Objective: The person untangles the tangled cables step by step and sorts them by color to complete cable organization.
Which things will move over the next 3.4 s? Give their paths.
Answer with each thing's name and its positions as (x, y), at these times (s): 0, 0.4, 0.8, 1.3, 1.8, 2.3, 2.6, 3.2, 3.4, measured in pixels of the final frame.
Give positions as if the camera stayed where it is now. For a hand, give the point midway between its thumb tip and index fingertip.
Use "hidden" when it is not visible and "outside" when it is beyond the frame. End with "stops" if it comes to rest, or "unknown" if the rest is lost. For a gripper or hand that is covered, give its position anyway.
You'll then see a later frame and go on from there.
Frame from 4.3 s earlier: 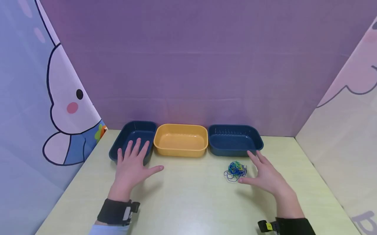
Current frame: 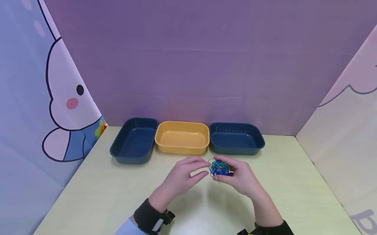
tangled bundle of colored cables: (220, 168) (220, 169) (222, 167) (230, 164) (237, 162) (252, 157) (250, 157) stops
thin blue cable: hidden (210, 172) (209, 171) (207, 164) (198, 156) (166, 128) (173, 139) (173, 136) (166, 134)
left hand: (206, 167) (205, 169) (202, 165) (188, 155) (169, 148) (144, 140) (146, 141) (145, 139) (141, 137)
right hand: (210, 164) (210, 166) (212, 164) (220, 161) (227, 159) (240, 154) (238, 154) stops

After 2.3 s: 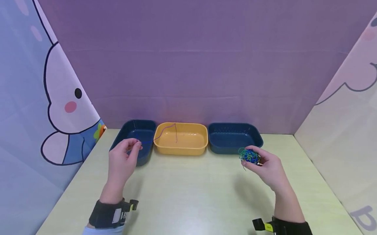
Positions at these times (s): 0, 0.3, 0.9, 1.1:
thin blue cable: (164, 129) (171, 140) (171, 137) (164, 136)

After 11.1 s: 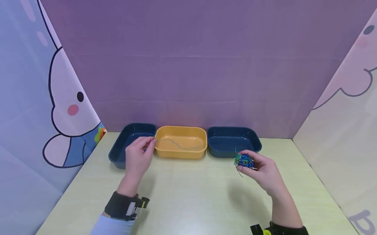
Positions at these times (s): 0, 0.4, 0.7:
thin green cable: (178, 145) (176, 139) (175, 137)
left hand: (156, 138) (155, 131) (156, 128)

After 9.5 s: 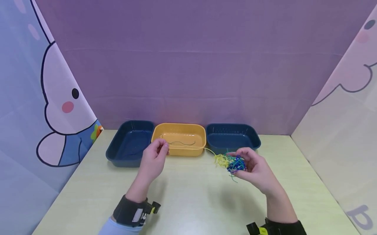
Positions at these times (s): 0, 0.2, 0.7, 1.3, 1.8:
tangled bundle of colored cables: (236, 164) (237, 165) (239, 166) (254, 162) (264, 159)
thin yellow cable: (208, 149) (209, 150) (210, 155) (213, 151) (216, 146)
left hand: (168, 144) (171, 145) (172, 146) (154, 138) (143, 135)
right hand: (229, 161) (227, 160) (226, 164) (241, 159) (250, 155)

